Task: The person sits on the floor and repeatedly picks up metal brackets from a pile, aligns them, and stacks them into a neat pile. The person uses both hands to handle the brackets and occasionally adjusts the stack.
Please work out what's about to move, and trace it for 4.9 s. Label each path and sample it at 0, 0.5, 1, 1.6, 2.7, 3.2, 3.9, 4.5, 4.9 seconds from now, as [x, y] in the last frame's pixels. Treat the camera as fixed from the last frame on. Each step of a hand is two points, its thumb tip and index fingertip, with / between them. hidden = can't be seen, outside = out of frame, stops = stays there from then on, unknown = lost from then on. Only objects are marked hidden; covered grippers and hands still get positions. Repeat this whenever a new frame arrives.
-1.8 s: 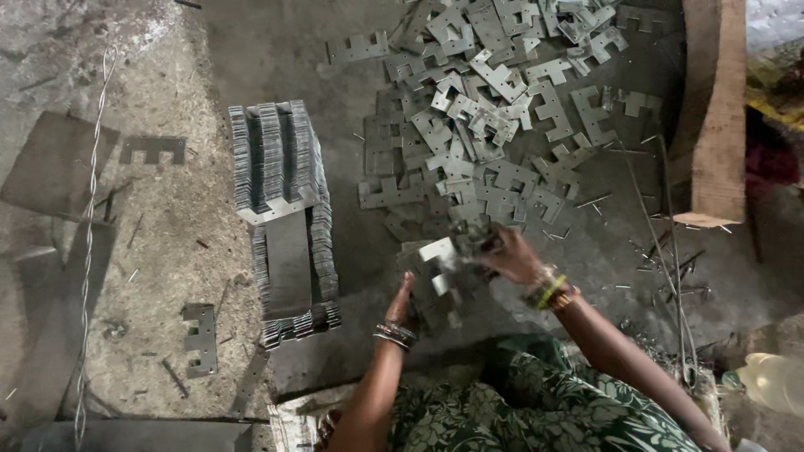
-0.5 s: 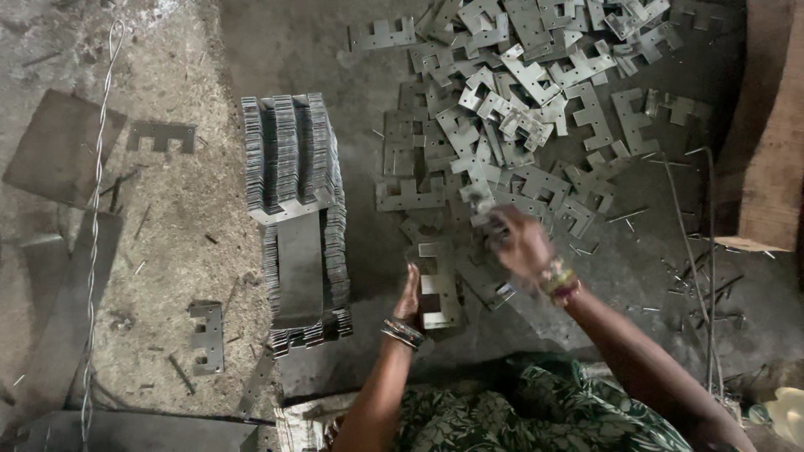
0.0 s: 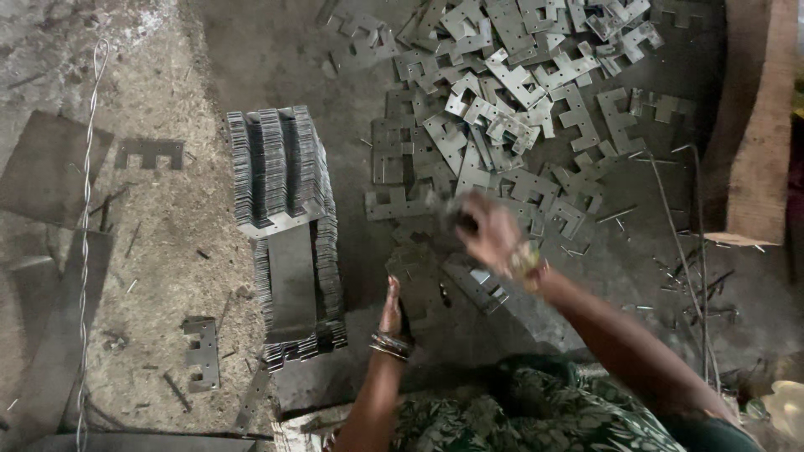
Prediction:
bunch of E-shaped metal plates: [421, 289] [431, 297] [435, 303] [440, 308] [443, 313] [447, 315] [438, 315] [441, 317] [434, 317]
grey E-shaped metal plate: hidden hidden hidden [561, 275] [553, 283] [655, 253] stops
left hand: [387, 274]/[401, 263] [408, 282]/[429, 280] [410, 291]/[433, 286] [415, 292]/[438, 284] [431, 297]/[449, 293] [424, 296]/[449, 292] [411, 294]/[444, 293] [436, 312]/[447, 301] [424, 306]/[443, 302]
right hand: [456, 227]/[449, 205] [525, 226]/[523, 191] [522, 253]/[533, 222] [501, 291]/[497, 273] [557, 274]/[557, 256] [517, 268]/[537, 247] [489, 260]/[479, 232] [532, 288]/[525, 273] [511, 290]/[500, 276]

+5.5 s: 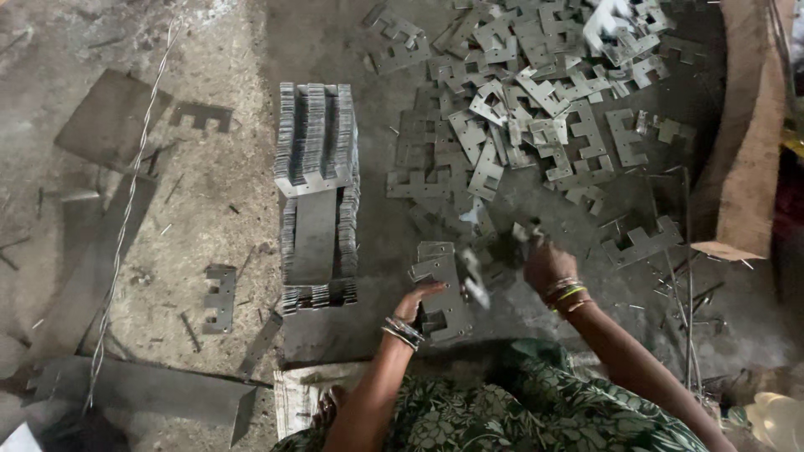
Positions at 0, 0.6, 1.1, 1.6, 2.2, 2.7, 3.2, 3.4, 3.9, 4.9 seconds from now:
bunch of E-shaped metal plates: [441, 291] [443, 294] [457, 286] [392, 202] [297, 191] [301, 185] [302, 194] stops
shiny E-shaped metal plate: [314, 185] [314, 185] [314, 185] [314, 185] hidden hidden [292, 207] [296, 208] [297, 214] [298, 224]
left hand: [435, 275]/[451, 273] [426, 269]/[448, 271] [433, 274]/[452, 275] [384, 230]/[380, 207] [262, 173]/[253, 158] [223, 162]/[256, 147] [306, 248]/[290, 225] [313, 279]/[319, 267] [320, 281]/[323, 280] [376, 318]/[383, 297]
right hand: [531, 254]/[538, 238] [499, 265]/[528, 240] [488, 270]/[490, 235] [406, 223]/[406, 165] [336, 211]/[336, 171] [315, 208]/[328, 158] [311, 215]/[297, 171] [308, 215]/[293, 179] [309, 216]/[290, 183] [581, 363]/[605, 362]

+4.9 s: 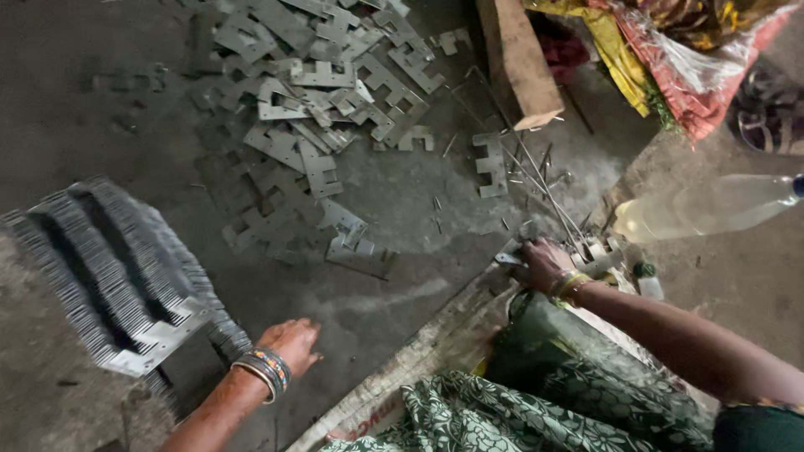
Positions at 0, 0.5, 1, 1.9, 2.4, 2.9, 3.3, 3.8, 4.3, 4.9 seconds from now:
left hand: [318, 359]/[312, 335] [346, 353]/[342, 323] [339, 365]/[335, 335] [378, 352]/[379, 327] [430, 299]/[433, 298] [377, 233]/[407, 241] [357, 301]/[384, 278] [321, 293]/[285, 270] [299, 273]/[293, 255] [299, 280]/[281, 270]
right hand: [506, 268]/[522, 254] [508, 258]/[521, 256] [523, 182]/[532, 187] [583, 263]/[577, 243] [574, 222]/[576, 215] [460, 225]/[481, 217] [460, 230]/[473, 207] [413, 223]/[414, 217] [349, 250]/[349, 237] [337, 260]/[332, 240]

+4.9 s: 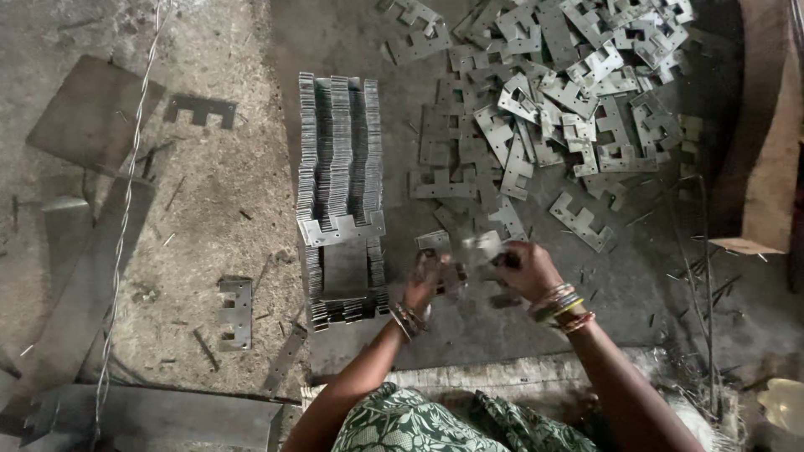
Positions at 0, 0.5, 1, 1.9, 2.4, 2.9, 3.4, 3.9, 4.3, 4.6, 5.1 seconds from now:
bunch of E-shaped metal plates: [440, 261] [434, 281] [433, 280] [428, 285] [446, 298] [454, 298] [454, 289] [456, 289] [451, 285] [447, 279] [443, 280]
left hand: [452, 261]/[433, 242] [443, 268]/[416, 250] [447, 278]/[425, 257] [428, 266]/[424, 257] [451, 282]/[449, 268] [460, 288]/[459, 272] [447, 260]/[461, 264] [460, 267]/[458, 270] [457, 272]/[449, 263] [442, 251]/[449, 257] [438, 250]/[446, 245]
right hand: [495, 265]/[497, 245] [422, 184]/[432, 135] [474, 234]/[465, 194] [468, 249]/[467, 228] [522, 288]/[519, 272] [537, 262]/[556, 238] [528, 270]/[528, 256] [525, 235]/[547, 232] [525, 243]/[537, 234] [499, 266]/[506, 247] [513, 216]/[516, 209]

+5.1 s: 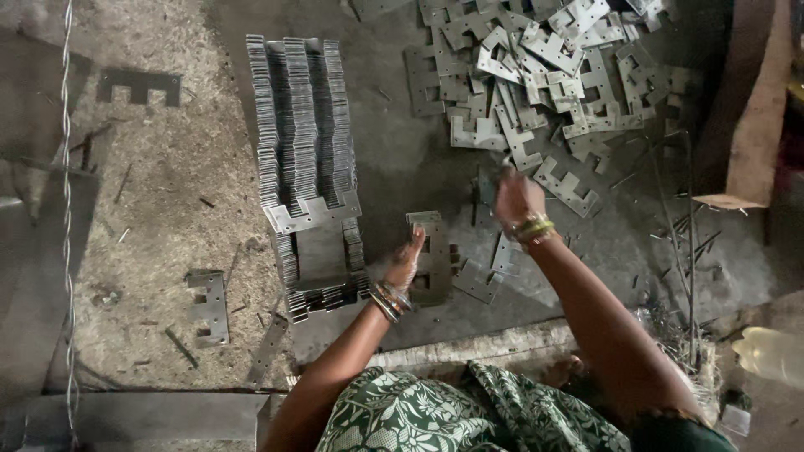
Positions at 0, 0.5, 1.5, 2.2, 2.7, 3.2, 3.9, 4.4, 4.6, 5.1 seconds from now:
bunch of E-shaped metal plates: [428, 257] [427, 258] [439, 266] [434, 267] [433, 264] [437, 269] [459, 243] [447, 241] [441, 243] [436, 244]
left hand: [421, 226]/[429, 219] [411, 229]/[418, 216] [422, 226]/[443, 240] [421, 239]/[438, 240] [418, 239]/[435, 242] [434, 251]/[448, 250] [469, 232]/[473, 228] [435, 229]/[454, 225] [435, 228]/[450, 229] [431, 235]/[434, 243]
right hand: [498, 185]/[501, 178] [478, 197]/[495, 181] [498, 241]/[503, 209] [471, 227]/[484, 203] [462, 258]/[468, 237] [596, 235]/[609, 228] [560, 184]/[562, 164] [544, 130]/[568, 97] [556, 92]/[583, 69] [570, 24]/[560, 15]

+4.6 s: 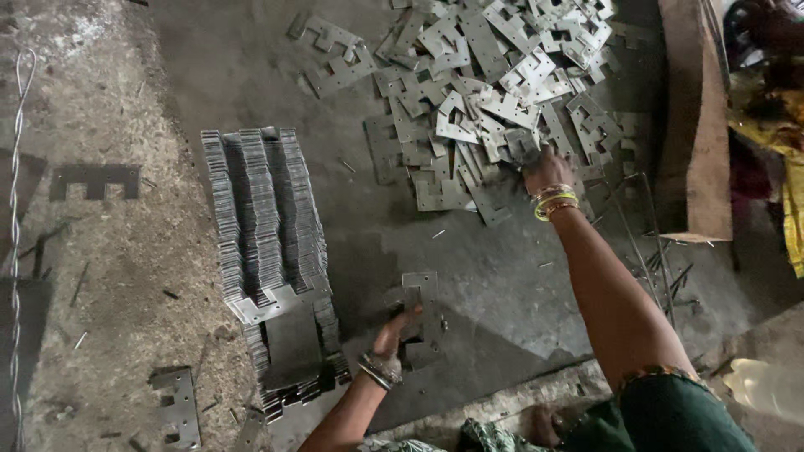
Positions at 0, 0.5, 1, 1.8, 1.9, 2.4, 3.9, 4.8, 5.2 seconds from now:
bunch of E-shaped metal plates: [421, 318] [417, 314] [420, 313] [429, 337] [429, 342] [431, 340] [423, 321] [427, 309] [419, 314]
left hand: [413, 304]/[428, 301] [410, 307]/[416, 311] [420, 305]/[426, 304] [430, 323]/[439, 314] [426, 327]/[438, 319] [421, 325]/[440, 321] [412, 300]/[441, 304] [405, 296]/[432, 292] [407, 299]/[432, 296]
right hand: [517, 161]/[540, 137] [521, 99]/[511, 90] [518, 155]/[502, 130] [485, 293]/[498, 266] [487, 284]/[499, 265] [498, 324]/[493, 290] [481, 254]/[474, 242] [465, 271]/[480, 260] [468, 252]/[476, 233]

